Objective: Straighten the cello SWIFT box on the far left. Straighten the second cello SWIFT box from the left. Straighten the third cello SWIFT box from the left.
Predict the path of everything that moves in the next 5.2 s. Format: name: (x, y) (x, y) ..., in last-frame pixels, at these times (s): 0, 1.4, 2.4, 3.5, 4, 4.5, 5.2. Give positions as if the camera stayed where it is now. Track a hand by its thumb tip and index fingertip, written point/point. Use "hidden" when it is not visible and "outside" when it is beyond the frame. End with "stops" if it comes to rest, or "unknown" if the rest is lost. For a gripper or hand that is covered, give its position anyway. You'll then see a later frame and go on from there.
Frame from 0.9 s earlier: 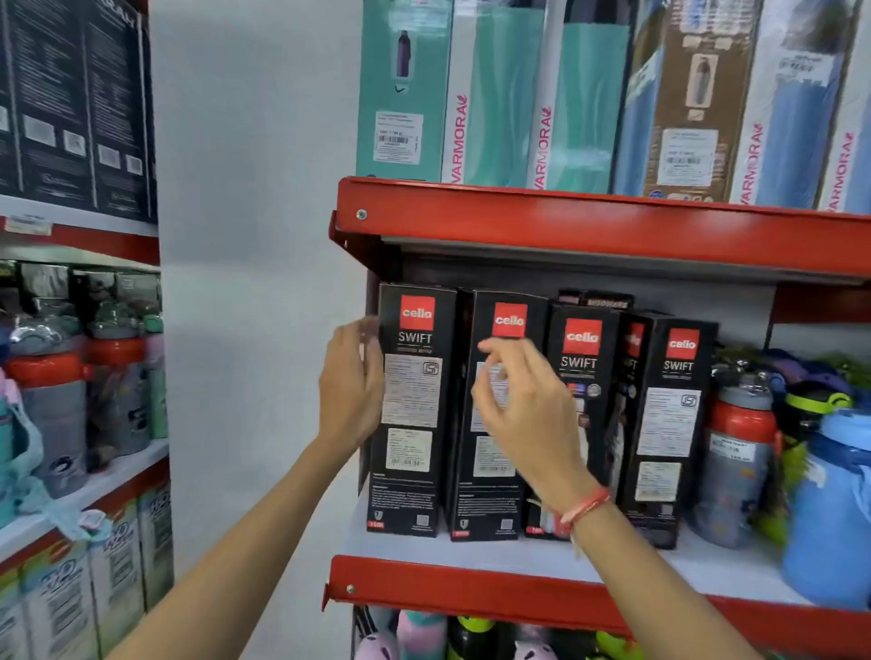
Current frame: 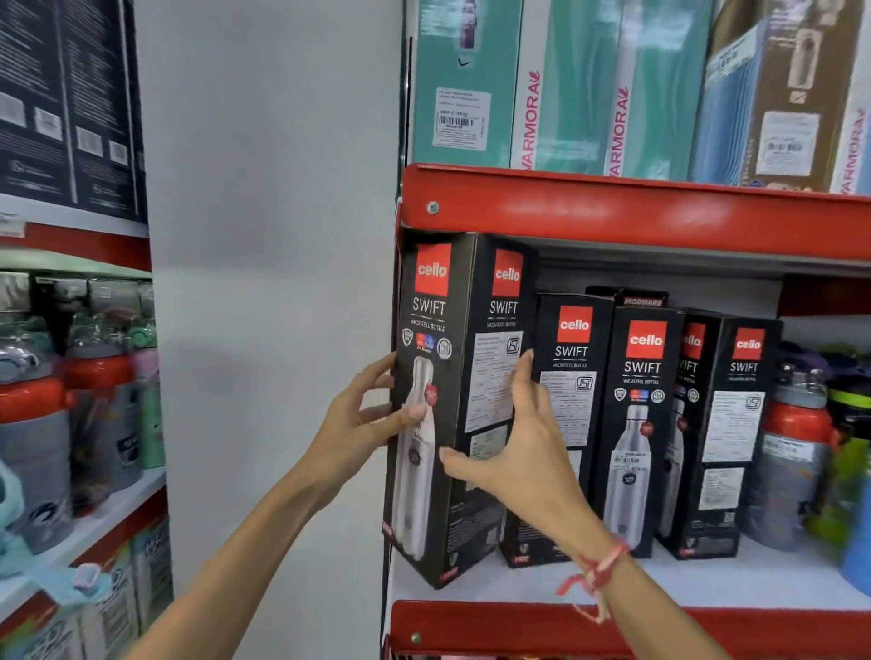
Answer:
large black cello SWIFT box: (456, 408) (473, 439) stops
large black cello SWIFT box: (562, 419) (563, 427) (610, 439) (570, 440) stops
small black cello SWIFT box: (721, 435) (721, 435) (721, 435) (721, 435) (720, 430) (741, 432) (731, 441)
left hand: (426, 410)/(405, 352) (478, 443)/(424, 384) (627, 467)/(565, 385) (555, 470)/(538, 391) (665, 460)/(669, 430) (740, 460)/(677, 405) (730, 474)/(678, 405)
right hand: (435, 454)/(528, 344) (512, 432)/(601, 384) (649, 462)/(643, 364) (657, 429)/(652, 402) (690, 441)/(787, 413) (765, 459)/(791, 396) (763, 461)/(760, 385)

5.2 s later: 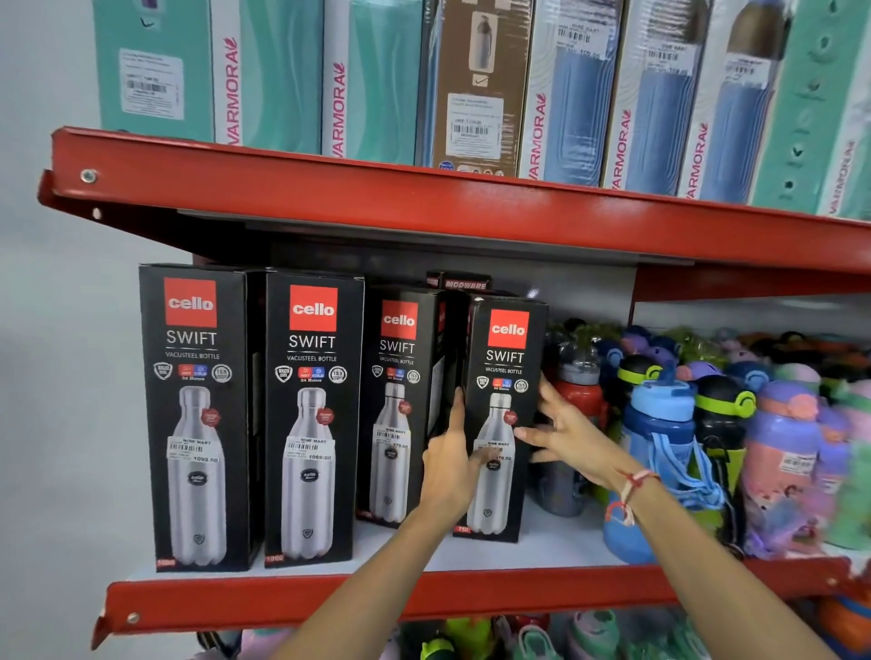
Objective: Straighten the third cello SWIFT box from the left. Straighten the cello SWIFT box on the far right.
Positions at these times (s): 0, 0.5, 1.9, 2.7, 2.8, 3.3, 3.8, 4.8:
large black cello SWIFT box: (199, 415) (199, 415) (182, 423) stops
small black cello SWIFT box: (399, 406) (399, 406) (399, 406) (399, 406) (399, 406) (398, 409) (411, 407) (409, 431)
left hand: (491, 447)/(455, 383) (350, 451)/(364, 430) (83, 516)/(119, 469) (223, 532)/(249, 490) (219, 536)/(247, 492) (345, 519)/(356, 488) (395, 460)/(371, 454) (392, 531)/(360, 492)
right hand: (516, 434)/(527, 363) (430, 420)/(421, 391) (246, 518)/(269, 465) (316, 528)/(345, 466) (318, 532)/(345, 468) (404, 487)/(405, 465) (417, 479)/(444, 448) (443, 530)/(447, 480)

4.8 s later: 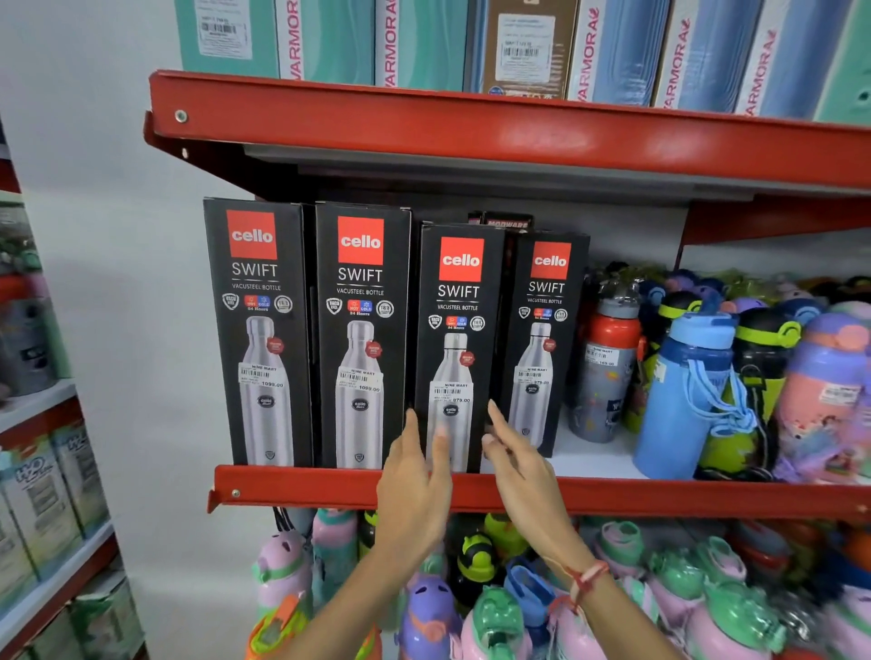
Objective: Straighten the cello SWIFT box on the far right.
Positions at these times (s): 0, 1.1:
left hand: (443, 429)/(413, 403) (531, 418)/(504, 394)
right hand: (486, 435)/(489, 396) (567, 420)/(587, 377)

